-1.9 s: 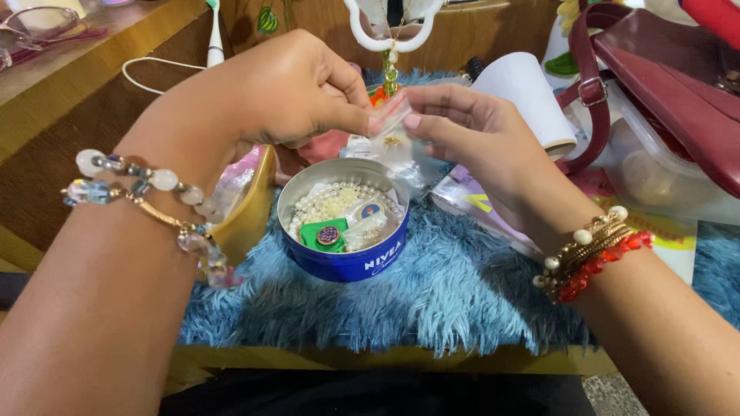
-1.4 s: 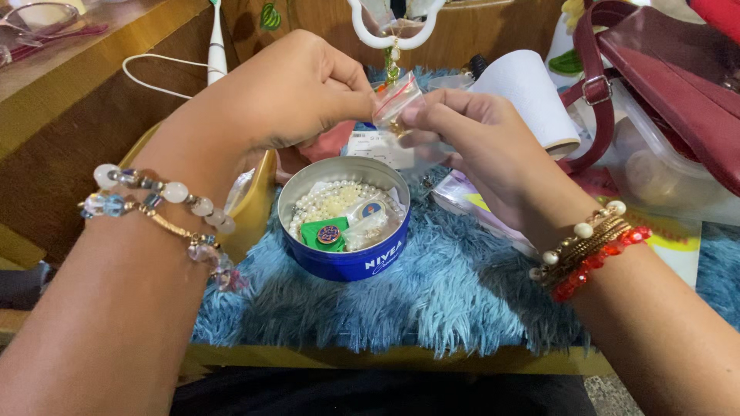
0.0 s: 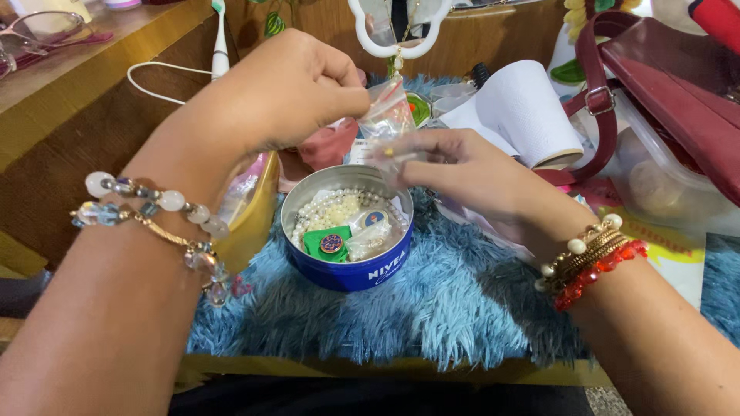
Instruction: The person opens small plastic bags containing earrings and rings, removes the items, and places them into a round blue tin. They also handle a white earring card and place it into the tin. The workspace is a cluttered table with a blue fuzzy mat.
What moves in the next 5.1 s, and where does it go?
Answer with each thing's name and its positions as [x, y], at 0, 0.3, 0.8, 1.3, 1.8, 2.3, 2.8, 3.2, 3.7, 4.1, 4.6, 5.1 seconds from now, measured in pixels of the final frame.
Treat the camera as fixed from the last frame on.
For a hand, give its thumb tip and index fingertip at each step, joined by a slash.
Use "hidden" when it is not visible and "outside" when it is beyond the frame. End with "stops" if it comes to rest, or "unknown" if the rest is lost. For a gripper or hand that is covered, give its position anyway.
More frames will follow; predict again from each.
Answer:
small clear zip bag with gold jewelry: [388, 125] [384, 126] [377, 123] [371, 126] [373, 124] [377, 123] [367, 119] [365, 109] [357, 103] [363, 108] [359, 117] [371, 120]
left hand: [361, 105]/[355, 116] [355, 100]/[351, 110] [376, 110]/[356, 125] [379, 101]/[374, 104] [379, 103]/[373, 105] [360, 102]/[351, 110] [347, 96]/[342, 107] [360, 133]/[355, 144] [357, 124]/[353, 134] [338, 127]/[369, 91] [341, 107]/[339, 107] [344, 110]/[355, 132]
right hand: [396, 176]/[374, 162] [400, 156]/[387, 162] [410, 101]/[397, 108] [402, 104]/[395, 110] [404, 99]/[394, 108] [409, 103]/[402, 115] [380, 108]/[381, 121] [389, 101]/[399, 81] [386, 126]/[393, 82] [385, 114]/[395, 68] [379, 123]/[379, 69] [380, 116]/[386, 98]

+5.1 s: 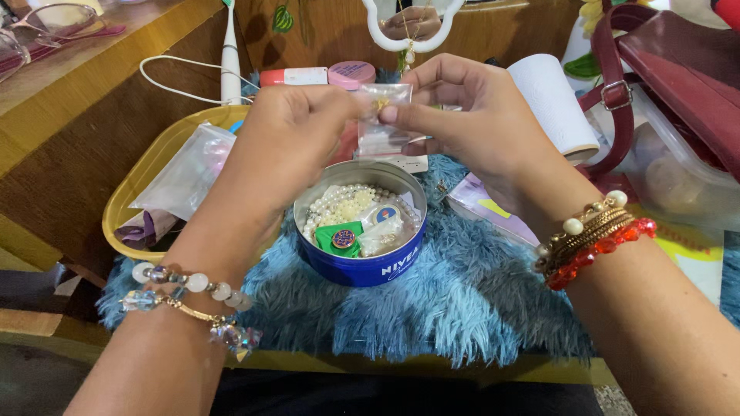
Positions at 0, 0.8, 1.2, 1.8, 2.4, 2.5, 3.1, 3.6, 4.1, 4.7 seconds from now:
small clear zip bag with gold jewelry: [385, 118] [374, 120] [374, 128] [359, 146] [338, 189] [339, 192] [342, 196] [348, 195] stops
small gold earring: hidden hidden hidden hidden hidden hidden hidden hidden [346, 156] [365, 125]
left hand: [357, 108]/[368, 131] [361, 122]/[353, 131] [343, 124]/[358, 136] [342, 145]/[343, 149] [313, 197]/[324, 185] [319, 200]/[326, 187] [316, 177]/[311, 176] [319, 161]/[314, 159] [346, 156]/[361, 150] [366, 136]/[373, 97]
right hand: [394, 114]/[400, 96] [396, 117]/[387, 114] [400, 111]/[388, 110] [384, 129]/[376, 138] [364, 177]/[348, 161] [365, 177]/[349, 160] [367, 199]/[361, 189] [440, 134]/[439, 126] [423, 177]/[429, 155] [414, 165]/[423, 141]

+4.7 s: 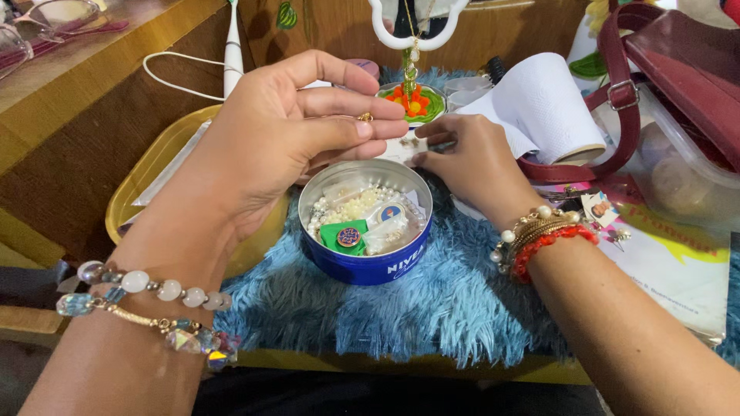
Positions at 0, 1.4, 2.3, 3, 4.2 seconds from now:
white earring card: [401, 150] [468, 157] [468, 157] [468, 157] hidden
small photo with white back: [599, 209] [600, 205] [624, 188] [646, 228] hidden
small gold earring: [364, 117] hidden hidden hidden [491, 154]
left hand: [365, 128]/[373, 89] [579, 209]/[589, 197] [572, 189]/[574, 174] [649, 148]/[648, 138] [519, 162]/[510, 157]
right hand: [414, 160]/[424, 136] [619, 237]/[628, 215] [643, 200]/[652, 174] [693, 224]/[692, 209] [545, 171]/[522, 189]

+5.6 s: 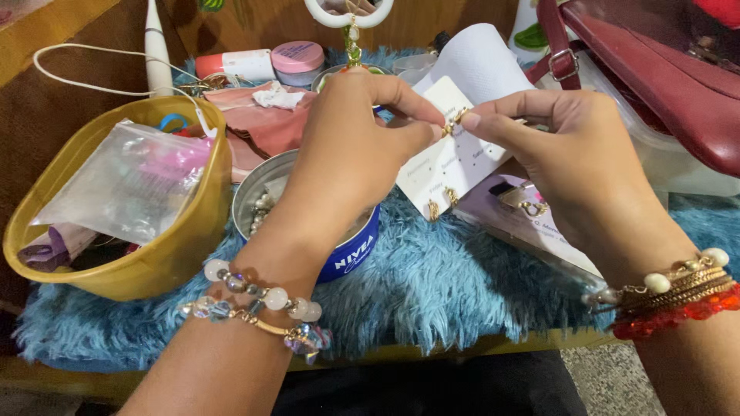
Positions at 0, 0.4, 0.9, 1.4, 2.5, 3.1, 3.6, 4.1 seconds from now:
small clear zip bag with red seal: [337, 232] [337, 232] [337, 232] [337, 232] [331, 238] [310, 134] [312, 103] [326, 104]
white earring card: [451, 150] [454, 134] [417, 180] [390, 214] stops
small gold earring: [446, 129] [446, 116] [294, 108] hidden hidden hidden hidden hidden
left hand: [431, 135]/[429, 122] [437, 132]/[441, 121] [281, 114]/[283, 116] [300, 157]/[290, 159] [297, 184]/[304, 181] [315, 158]/[313, 176] [267, 113]/[277, 134] [270, 114]/[289, 130]
right hand: [474, 124]/[466, 122] [482, 105]/[472, 109] [438, 155]/[448, 149] [373, 149]/[378, 136] [339, 239]/[329, 213] [344, 124]/[333, 124] [360, 116]/[335, 138] [371, 119]/[349, 134]

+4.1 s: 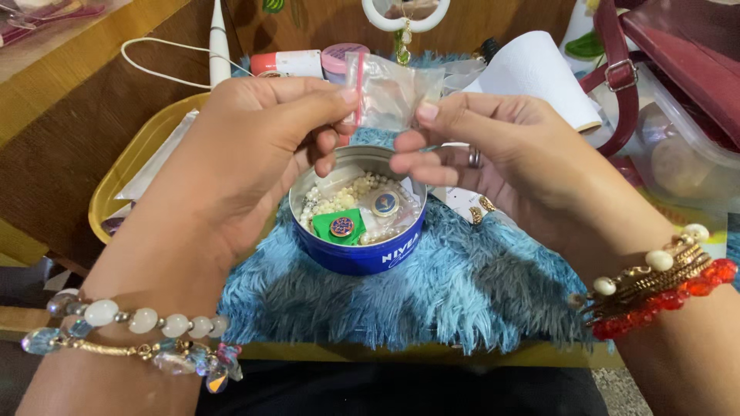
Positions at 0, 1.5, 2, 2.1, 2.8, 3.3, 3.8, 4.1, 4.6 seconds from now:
small clear zip bag with red seal: [393, 95] [379, 143] [381, 144] [383, 147] [361, 148] [361, 141] [371, 142] [371, 136] [397, 124]
small gold earring: hidden hidden [352, 143] [355, 146] [333, 155] [343, 145] [330, 129] hidden hidden
left hand: [345, 101]/[359, 117] [373, 135]/[363, 142] [372, 135]/[360, 145] [373, 144]/[357, 153] [360, 152]/[344, 154] [367, 151]/[341, 162] [359, 134]/[343, 142] [293, 94]/[332, 97] [394, 154]/[382, 147]
right hand: [438, 110]/[411, 125] [390, 138]/[398, 143] [397, 148]/[403, 148] [397, 148]/[406, 146] [375, 152]/[379, 151] [375, 135]/[370, 131] [393, 133]/[379, 124] [405, 119]/[387, 128] [419, 94]/[412, 126]

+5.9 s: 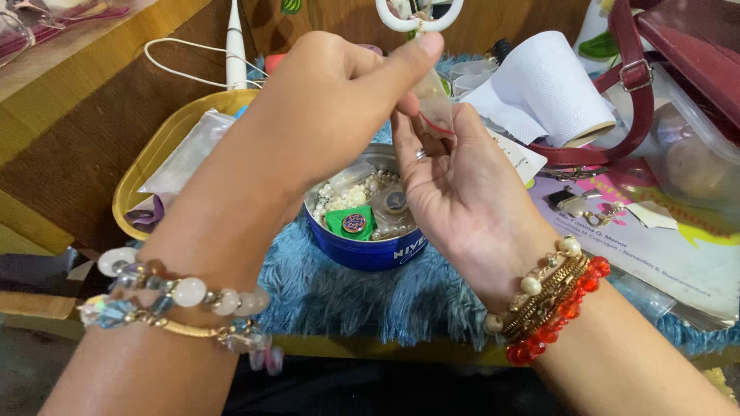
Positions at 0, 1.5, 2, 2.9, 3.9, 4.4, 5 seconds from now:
small clear zip bag with red seal: [431, 102] [401, 105] [398, 100] [327, 62] hidden hidden hidden
small gold earring: hidden hidden hidden [438, 140] [476, 123] [479, 118] [482, 94]
small gold earring: hidden hidden [424, 148] [437, 155] [500, 165] [495, 165] [506, 152]
left hand: [414, 63]/[393, 127] [424, 145]/[399, 105] [410, 140]/[399, 126] [349, 79]/[341, 89] [465, 123]/[477, 89] [467, 100]/[476, 144] [469, 80]/[490, 129]
right hand: [460, 100]/[424, 100] [423, 86]/[388, 84] [439, 95]/[402, 96] [503, 97]/[408, 78] [552, 71]/[421, 65] [547, 95]/[465, 100] [528, 96]/[486, 110]

